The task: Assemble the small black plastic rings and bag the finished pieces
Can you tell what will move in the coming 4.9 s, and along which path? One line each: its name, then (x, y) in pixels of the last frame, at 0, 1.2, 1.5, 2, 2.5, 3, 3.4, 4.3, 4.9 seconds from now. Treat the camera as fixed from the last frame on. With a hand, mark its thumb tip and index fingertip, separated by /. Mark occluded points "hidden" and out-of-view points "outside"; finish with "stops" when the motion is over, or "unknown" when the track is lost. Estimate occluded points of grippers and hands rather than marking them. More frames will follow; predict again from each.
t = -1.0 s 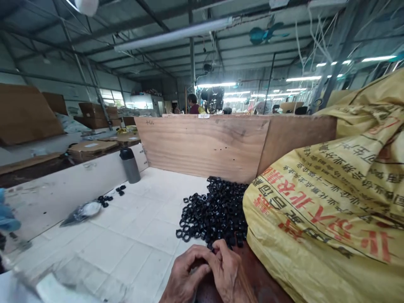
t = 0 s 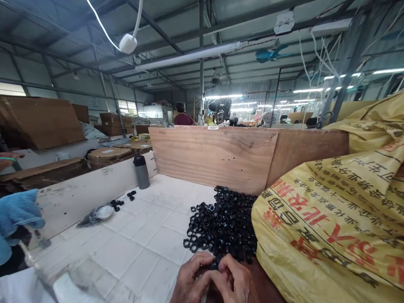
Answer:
small black plastic ring piece: (214, 265) outside stops
small black plastic ring piece: hidden hidden (220, 261) (227, 267) (220, 267) (224, 261) (220, 264) (216, 261) (216, 263)
thin black plastic ring: hidden hidden (193, 246) (217, 268) (212, 266) (211, 258) (211, 261) (212, 259) hidden
left hand: (213, 271)/(214, 265) (217, 282)/(211, 290) (197, 256)/(196, 244) (220, 275)/(221, 264) (213, 270)/(217, 264) (211, 264)/(212, 250) (211, 267)/(210, 256) (214, 270)/(210, 253) (217, 274)/(216, 263)
right hand: (214, 266)/(219, 281) (231, 277)/(241, 290) (228, 275)/(220, 258) (233, 271)/(227, 269) (219, 272)/(216, 265) (222, 266)/(223, 259) (220, 271)/(220, 260) (220, 265)/(219, 258) (220, 265)/(218, 269)

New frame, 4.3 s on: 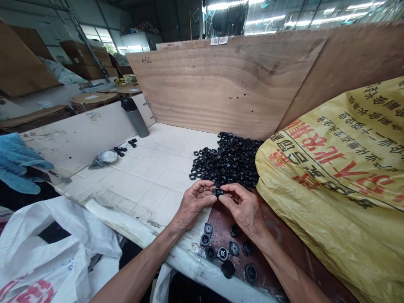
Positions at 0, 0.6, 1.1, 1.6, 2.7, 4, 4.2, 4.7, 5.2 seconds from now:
small black plastic ring piece: (218, 192) (219, 193) (217, 195) (217, 194) (214, 192) (224, 227) (222, 242) stops
small black plastic ring piece: hidden hidden hidden hidden hidden hidden (238, 196) (231, 196) (223, 191)
left hand: (216, 198)/(212, 186) (219, 201)/(218, 194) (217, 201)/(218, 195) (217, 201)/(219, 195) (216, 198)/(217, 190) (226, 218)/(226, 220) (215, 195)/(209, 204) (211, 194)/(212, 189) (216, 195)/(215, 188)
right hand: (222, 195)/(221, 190) (222, 195)/(220, 197) (220, 195)/(216, 197) (222, 194)/(218, 198) (222, 195)/(227, 207) (232, 199)/(241, 210) (238, 200)/(238, 193) (227, 200)/(225, 194) (223, 197)/(223, 191)

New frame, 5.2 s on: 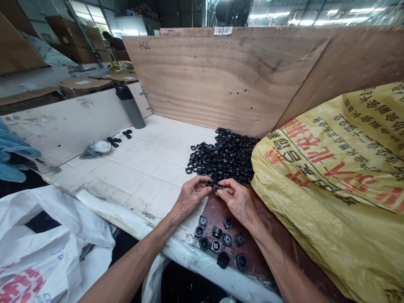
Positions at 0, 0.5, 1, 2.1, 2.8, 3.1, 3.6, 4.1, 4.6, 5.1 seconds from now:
small black plastic ring piece: (218, 186) (214, 186) (214, 187) (214, 187) (214, 222) stops
small black plastic ring piece: hidden hidden hidden hidden hidden hidden (227, 195) (220, 199) (220, 199) (214, 191)
left hand: (212, 189)/(212, 182) (215, 192)/(215, 185) (216, 192)/(216, 186) (215, 191)/(215, 185) (200, 178)/(186, 163) (216, 193)/(213, 174) (210, 200)/(207, 192) (201, 189)/(201, 183) (201, 193)/(200, 187) (212, 195)/(210, 187)
right hand: (219, 191)/(219, 185) (218, 190)/(216, 188) (219, 188)/(216, 186) (218, 191)/(217, 190) (230, 193)/(233, 192) (226, 193)/(223, 183) (228, 199)/(228, 196) (220, 203)/(216, 199) (221, 203)/(218, 200) (215, 195)/(215, 189)

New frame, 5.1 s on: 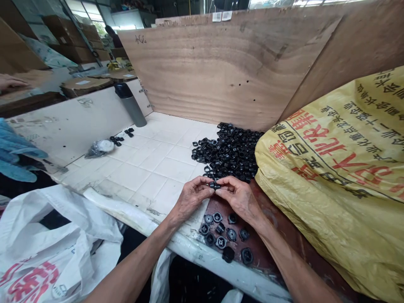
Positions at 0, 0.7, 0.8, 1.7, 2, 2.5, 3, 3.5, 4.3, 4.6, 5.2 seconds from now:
small black plastic ring piece: (217, 186) (217, 186) (215, 184) (215, 183) (215, 186) (215, 184) (215, 185) (214, 184) (214, 189) (214, 190) (222, 211)
right hand: (218, 190)/(218, 185) (219, 189)/(217, 185) (220, 186)/(217, 181) (217, 187)/(216, 181) (220, 187)/(214, 182) (216, 186)/(218, 193) (219, 188)/(217, 188) (217, 187)/(222, 198) (216, 190)/(220, 202) (217, 192)/(219, 195) (227, 192)/(223, 187)

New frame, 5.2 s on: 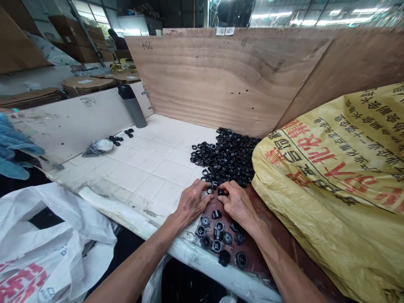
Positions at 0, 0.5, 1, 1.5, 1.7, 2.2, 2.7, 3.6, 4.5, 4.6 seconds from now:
small black plastic ring piece: (222, 192) (220, 194) (216, 194) (213, 190) (212, 189) (212, 189) (213, 193) (213, 190) stops
right hand: (224, 196)/(220, 192) (221, 198)/(218, 193) (217, 197)/(215, 194) (217, 193)/(214, 189) stops

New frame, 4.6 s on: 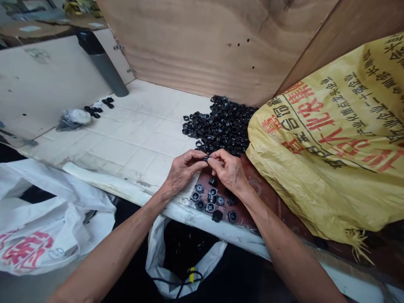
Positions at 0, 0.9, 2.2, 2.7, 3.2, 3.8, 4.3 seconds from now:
bunch of assembled black plastic pieces: (213, 200) (213, 200) (215, 203) (206, 222) hidden hidden hidden
left hand: (207, 165)/(205, 158) (205, 196)/(218, 198) (201, 234)/(202, 180) (199, 261)/(207, 208) (174, 276)/(178, 262) (196, 177)/(183, 146) (204, 159)/(201, 125)
right hand: (210, 160)/(210, 162) (209, 186)/(213, 188) (210, 224)/(235, 195) (193, 227)/(206, 200) (177, 270)/(179, 245) (243, 171)/(272, 164) (228, 151)/(248, 138)

